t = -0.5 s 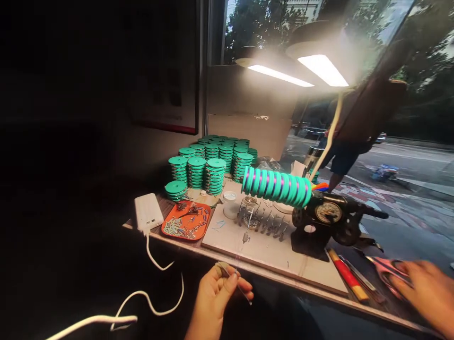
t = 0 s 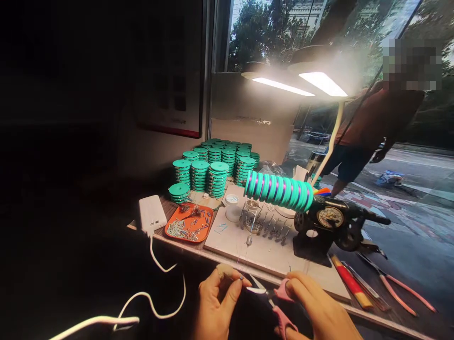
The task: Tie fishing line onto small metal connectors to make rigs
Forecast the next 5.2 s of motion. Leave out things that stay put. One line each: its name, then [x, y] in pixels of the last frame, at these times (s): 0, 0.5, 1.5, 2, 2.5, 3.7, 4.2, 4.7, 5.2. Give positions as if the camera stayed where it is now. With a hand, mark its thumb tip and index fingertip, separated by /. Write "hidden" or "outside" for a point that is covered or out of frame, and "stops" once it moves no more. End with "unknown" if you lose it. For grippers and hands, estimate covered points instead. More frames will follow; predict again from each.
pink-handled scissors: [275, 298] [273, 298] [278, 297] hidden hidden [371, 279] stops
fishing line rig with metal connector: [243, 275] [237, 274] [239, 275] [239, 270] [240, 271] [232, 238] [239, 229] [248, 240] [241, 268]
left hand: [244, 278]/[243, 284] [244, 277]/[242, 284] [244, 275]/[243, 284] [244, 271]/[239, 260] [246, 273]/[234, 253] [227, 240]/[234, 240] [231, 234]/[238, 236] [257, 253]/[254, 242] [233, 300]/[223, 310]
right hand: [283, 318]/[281, 302] [282, 308]/[288, 308] [288, 303]/[294, 307] unknown

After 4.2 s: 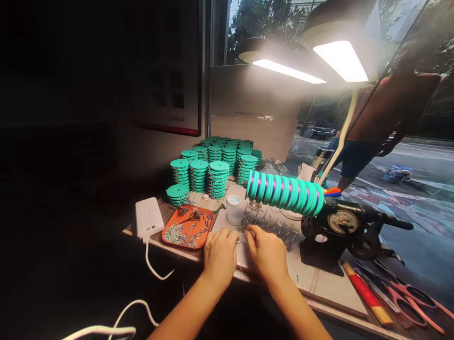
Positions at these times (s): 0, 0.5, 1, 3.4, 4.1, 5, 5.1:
fishing line rig with metal connector: [242, 235] [252, 250] [243, 281] [222, 257] [234, 292] [236, 278] [235, 278]
left hand: [232, 241]/[240, 242] [262, 265]/[258, 251] [235, 319]/[224, 329] [221, 256]/[219, 251] [235, 291]/[232, 294] [238, 282]/[239, 286] [238, 283]/[238, 284]
right hand: [250, 232]/[247, 231] [254, 237]/[252, 247] [232, 312]/[225, 323] [252, 300]/[247, 301] [277, 253]/[279, 266] [240, 279]/[240, 286] [240, 279]/[239, 287]

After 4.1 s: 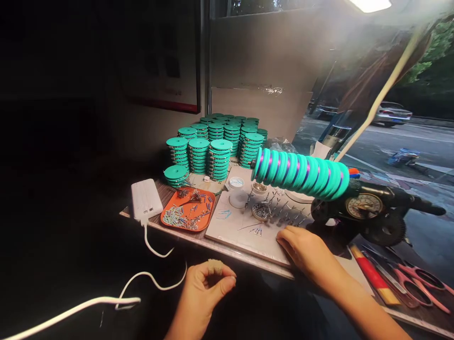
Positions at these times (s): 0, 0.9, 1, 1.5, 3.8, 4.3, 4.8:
fishing line rig with metal connector: [236, 278] [239, 265] [238, 265] [238, 263] hidden [238, 266] [237, 267]
left hand: [236, 277]/[234, 279] [241, 270]/[242, 273] [240, 270]/[241, 272] [238, 270]/[239, 270] unknown
right hand: [280, 236]/[281, 249] [243, 267]/[243, 274] stops

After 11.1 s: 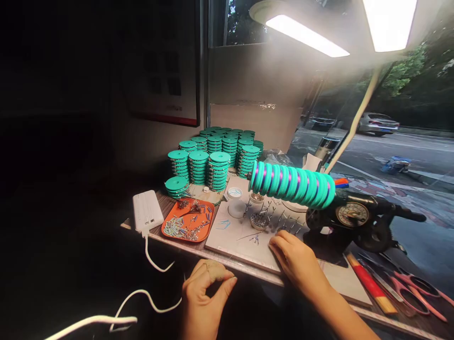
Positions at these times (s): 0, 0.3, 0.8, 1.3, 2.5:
fishing line rig with metal connector: [236, 278] [233, 273] [231, 288] [228, 302] [226, 301]
left hand: [233, 275]/[234, 283] [228, 278]/[233, 278] [221, 286]/[225, 293] [223, 302]/[227, 307] [219, 301]/[228, 306]
right hand: [274, 241]/[272, 249] [270, 268]/[262, 273] [251, 295]/[241, 291] [238, 307]/[231, 309] [236, 299]/[229, 314]

